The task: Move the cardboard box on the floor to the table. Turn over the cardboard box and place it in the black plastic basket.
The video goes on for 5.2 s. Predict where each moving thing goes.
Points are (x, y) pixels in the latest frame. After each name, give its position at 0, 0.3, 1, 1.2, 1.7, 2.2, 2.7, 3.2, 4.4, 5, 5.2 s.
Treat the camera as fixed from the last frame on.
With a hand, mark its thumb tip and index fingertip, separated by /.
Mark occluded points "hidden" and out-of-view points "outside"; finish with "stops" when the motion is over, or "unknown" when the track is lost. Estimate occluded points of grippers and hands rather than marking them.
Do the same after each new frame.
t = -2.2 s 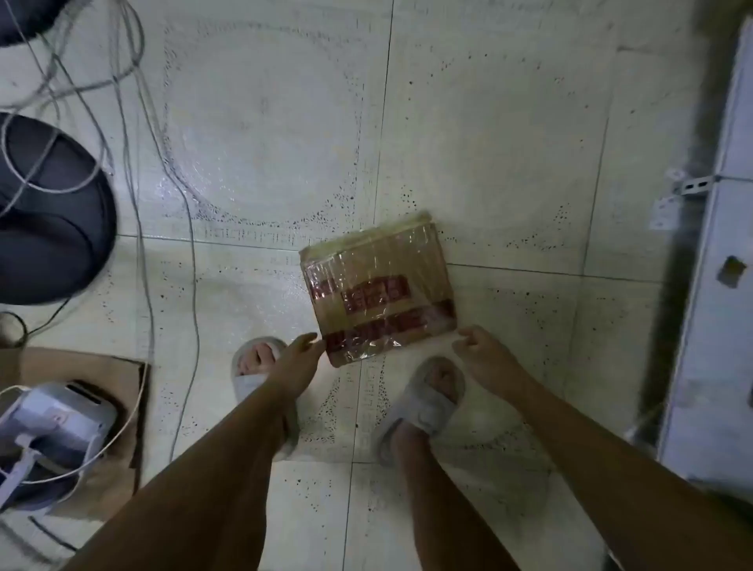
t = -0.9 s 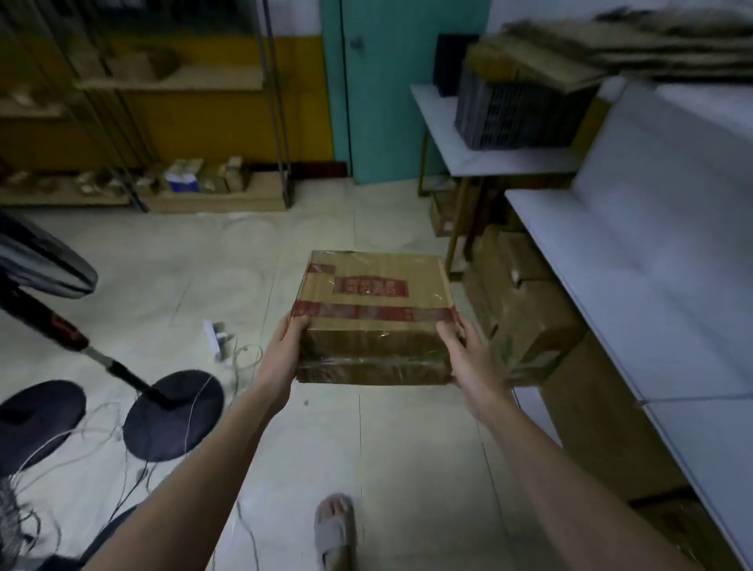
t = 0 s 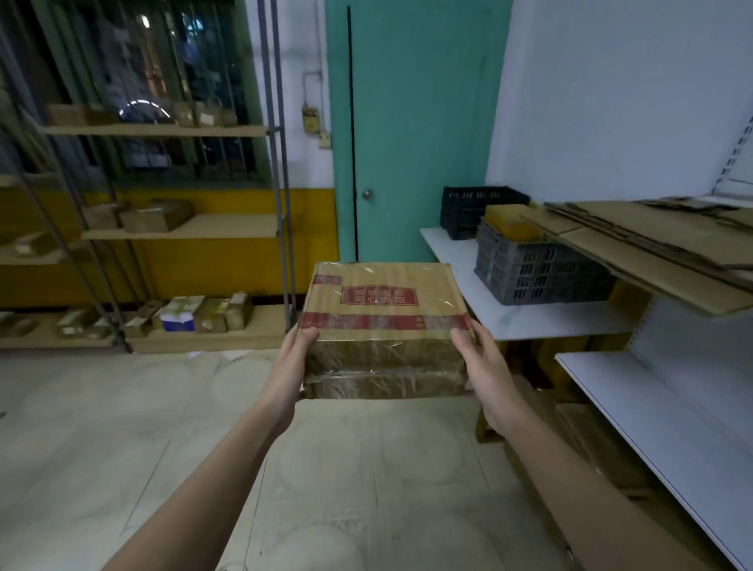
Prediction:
cardboard box with red stripes: (382, 327) (380, 273) (364, 229) (356, 216) (376, 194) (399, 184) (418, 195) (438, 211) (452, 216) (449, 205) (450, 203)
left hand: (313, 324)/(317, 317) (325, 264)/(327, 260) (340, 218)/(328, 222) (332, 205)/(325, 208) (356, 183)/(350, 184) (384, 178)/(382, 174) (403, 192)/(403, 188) (422, 211)/(429, 208) (446, 217)/(455, 216) (441, 210)/(450, 211) (446, 204)/(452, 211)
right hand: (453, 322)/(462, 311) (440, 260)/(442, 260) (397, 220)/(405, 220) (387, 210)/(395, 211) (399, 190)/(404, 191) (419, 186)/(425, 189) (428, 199)/(436, 208) (440, 217)/(451, 227) (455, 227)/(461, 235) (457, 208)/(459, 225) (458, 209)/(463, 220)

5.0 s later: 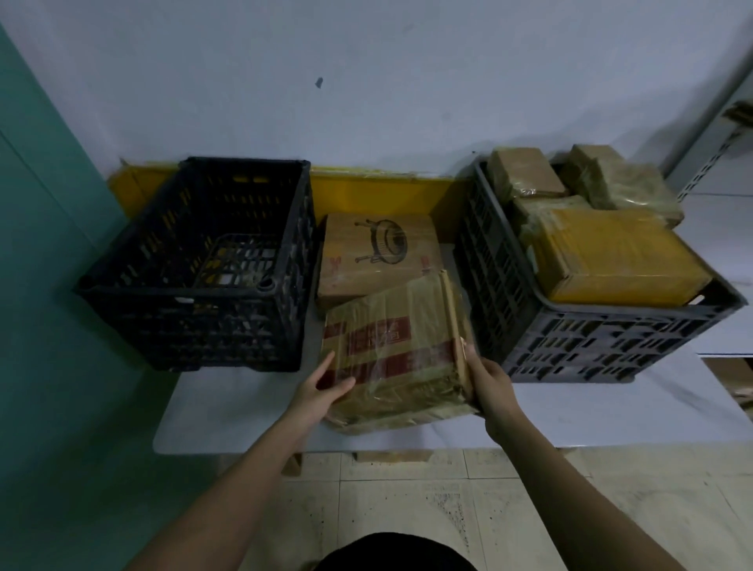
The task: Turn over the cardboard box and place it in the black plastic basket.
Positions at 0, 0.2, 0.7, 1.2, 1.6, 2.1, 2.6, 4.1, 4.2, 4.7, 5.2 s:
cardboard box with red stripes: (398, 353) (407, 348) (399, 349) (417, 286) (433, 216) (429, 223) (439, 218) (461, 180) (449, 183) (467, 170) (461, 164)
left hand: (358, 379)/(336, 349) (378, 358)/(366, 346) (414, 335)/(392, 295) (405, 273)/(398, 237) (427, 223)/(377, 196) (374, 219)/(334, 207) (363, 185)/(349, 183) (422, 212)/(361, 161) (408, 219)/(363, 168) (402, 220)/(356, 158) (403, 221)/(354, 148)
right hand: (466, 342)/(465, 360) (459, 340)/(474, 345) (422, 332)/(434, 335) (442, 277)/(450, 262) (418, 256)/(442, 213) (429, 240)/(433, 208) (500, 235)/(506, 237) (499, 225)/(499, 210) (492, 223)/(497, 206) (477, 233)/(528, 184) (472, 226)/(513, 175)

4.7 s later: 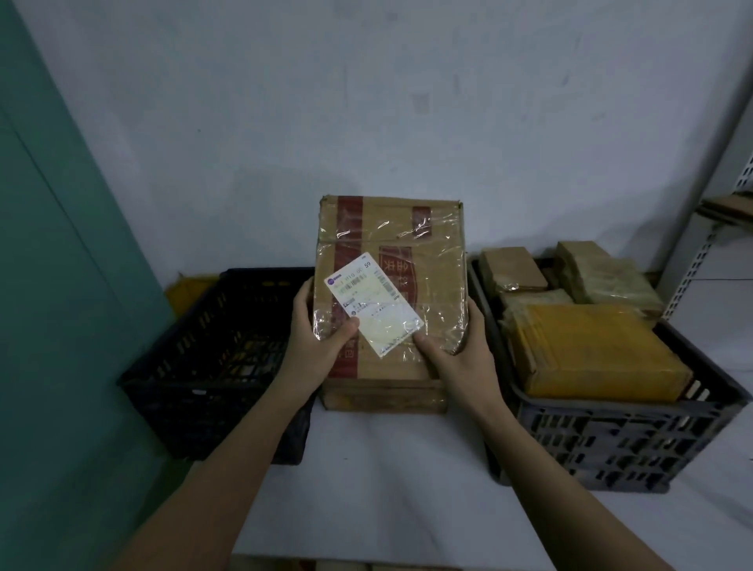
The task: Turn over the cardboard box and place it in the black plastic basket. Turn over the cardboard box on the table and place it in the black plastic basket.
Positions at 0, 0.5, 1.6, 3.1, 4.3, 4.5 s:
cardboard box with red stripes: (391, 290) (374, 287) (228, 299) (256, 343) (240, 342) (240, 342)
left hand: (356, 327)/(320, 280) (352, 328)/(314, 274) (168, 324)/(163, 311) (178, 358)/(166, 326) (259, 281)/(254, 279) (285, 280)/(279, 279)
right hand: (413, 336)/(462, 292) (408, 330)/(448, 285) (231, 288)/(250, 262) (250, 372)/(245, 344) (307, 280)/(319, 284) (349, 287)/(360, 297)

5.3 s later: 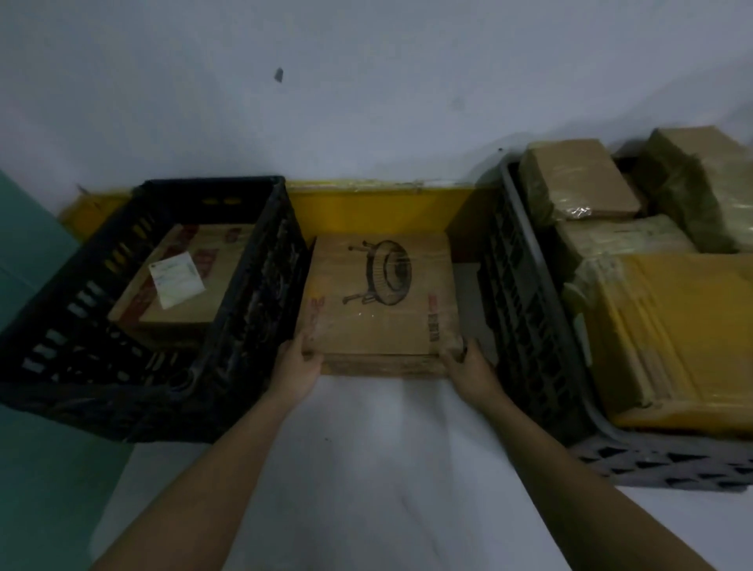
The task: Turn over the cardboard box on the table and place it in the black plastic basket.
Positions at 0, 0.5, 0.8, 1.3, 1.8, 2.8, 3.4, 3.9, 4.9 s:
flat cardboard box with grill drawing: (380, 303) (386, 342) (373, 393) (377, 418) (389, 383) (327, 411) (317, 404) (301, 416) (234, 248)
left hand: (319, 352)/(311, 322) (319, 422)/(305, 385) (297, 447)/(270, 434) (303, 470)/(289, 461) (308, 441)/(294, 417) (340, 369)/(331, 341) (354, 330)/(310, 301) (322, 354)/(268, 312) (77, 280)/(119, 229)
right hand: (440, 349)/(455, 339) (459, 406)/(474, 392) (453, 442)/(470, 439) (466, 468)/(479, 459) (477, 435)/(502, 419) (391, 388)/(406, 372) (319, 398)/(365, 345) (279, 433)/(314, 363) (437, 302)/(423, 298)

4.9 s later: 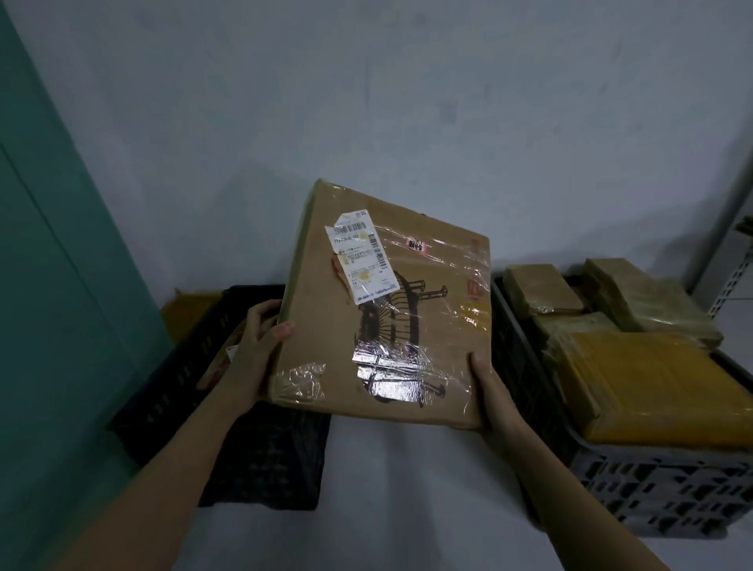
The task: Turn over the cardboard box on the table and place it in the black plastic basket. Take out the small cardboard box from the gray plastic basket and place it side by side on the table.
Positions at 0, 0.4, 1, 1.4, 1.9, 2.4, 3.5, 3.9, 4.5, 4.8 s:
flat cardboard box with grill drawing: (386, 306) (402, 277) (305, 220) (194, 277) (152, 330) (169, 340) (316, 328) stops
left hand: (292, 323)/(287, 302) (318, 306)/(307, 277) (190, 266)/(190, 252) (89, 295)/(93, 283) (118, 325)/(125, 340) (154, 341)/(152, 319) (251, 309)/(252, 306) (357, 284)/(349, 275) (587, 312)/(551, 290) (583, 292)/(542, 266)
right hand: (468, 352)/(454, 356) (476, 327)/(467, 328) (414, 303)/(411, 304) (332, 347)/(345, 340) (304, 361)/(305, 369) (309, 365)/(303, 374) (301, 321)/(320, 313) (400, 296)/(416, 286) (687, 325)/(693, 313) (673, 299)/(675, 287)

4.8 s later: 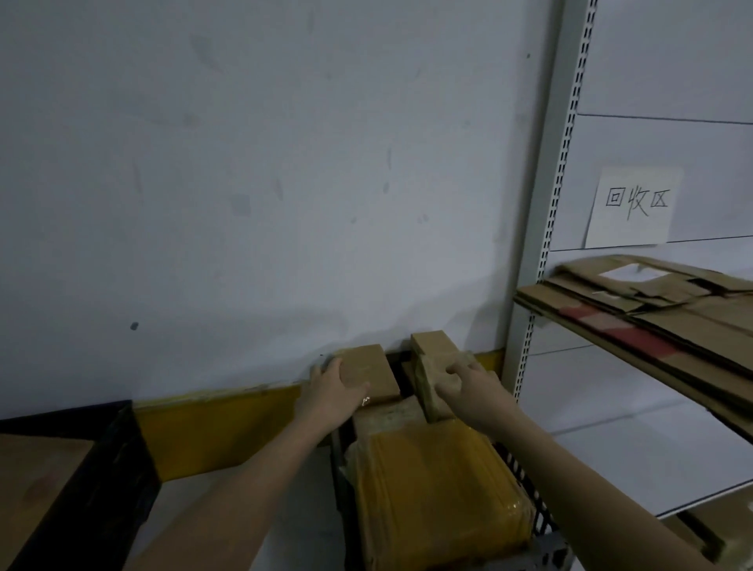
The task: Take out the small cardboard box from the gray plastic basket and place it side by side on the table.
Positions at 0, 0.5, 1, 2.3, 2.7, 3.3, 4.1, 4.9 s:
small brown cardboard box: (365, 374) (369, 364) (367, 377) (284, 378) (193, 412) (154, 532) (185, 518) (175, 503)
small tape-wrapped cardboard box: (451, 381) (454, 381) (453, 391) (381, 371) (295, 400) (256, 501) (256, 492) (243, 484)
left hand: (371, 383)/(341, 357) (400, 356)/(357, 338) (403, 373)/(363, 354) (335, 375)/(279, 345) (238, 406)/(179, 373) (191, 523)/(151, 493) (216, 520)/(183, 497) (188, 566)/(188, 522)
right hand: (437, 383)/(446, 367) (410, 372)/(433, 339) (422, 383)/(439, 357) (357, 359)/(366, 339) (251, 392)/(278, 364) (206, 497)/(244, 463) (218, 504)/(247, 472) (231, 545)/(241, 503)

